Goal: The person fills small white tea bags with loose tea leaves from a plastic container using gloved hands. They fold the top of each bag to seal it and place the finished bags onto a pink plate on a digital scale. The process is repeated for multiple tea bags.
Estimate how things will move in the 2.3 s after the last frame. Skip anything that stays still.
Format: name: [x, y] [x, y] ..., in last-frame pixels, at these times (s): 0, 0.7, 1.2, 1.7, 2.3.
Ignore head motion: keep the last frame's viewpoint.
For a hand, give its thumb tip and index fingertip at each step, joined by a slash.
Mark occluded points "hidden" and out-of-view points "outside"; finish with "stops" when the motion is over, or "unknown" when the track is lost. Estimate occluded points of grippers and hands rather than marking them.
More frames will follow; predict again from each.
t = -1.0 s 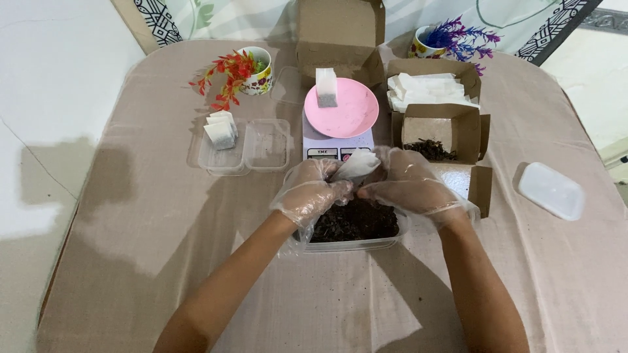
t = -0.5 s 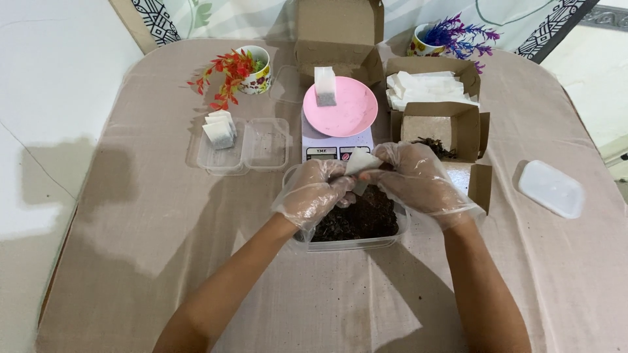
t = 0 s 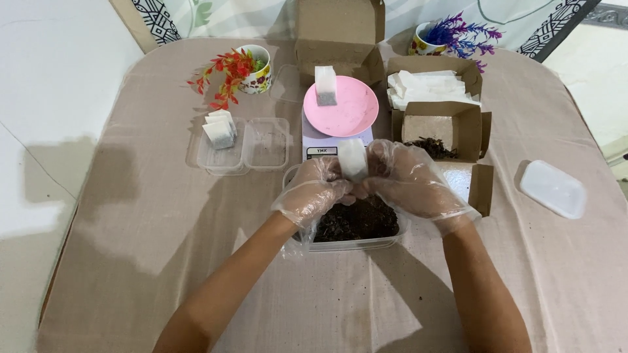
small white tea bag: [353, 162] [363, 172] [366, 177] stops
left hand: [353, 187]/[355, 178] [339, 187]/[353, 171] [345, 183]/[349, 161] [357, 192]/[360, 176] [336, 170]/[346, 159]
right hand: [357, 181]/[360, 174] [361, 164]/[365, 173] [368, 168]/[369, 176] [359, 170]/[365, 175] [366, 167]/[365, 170]

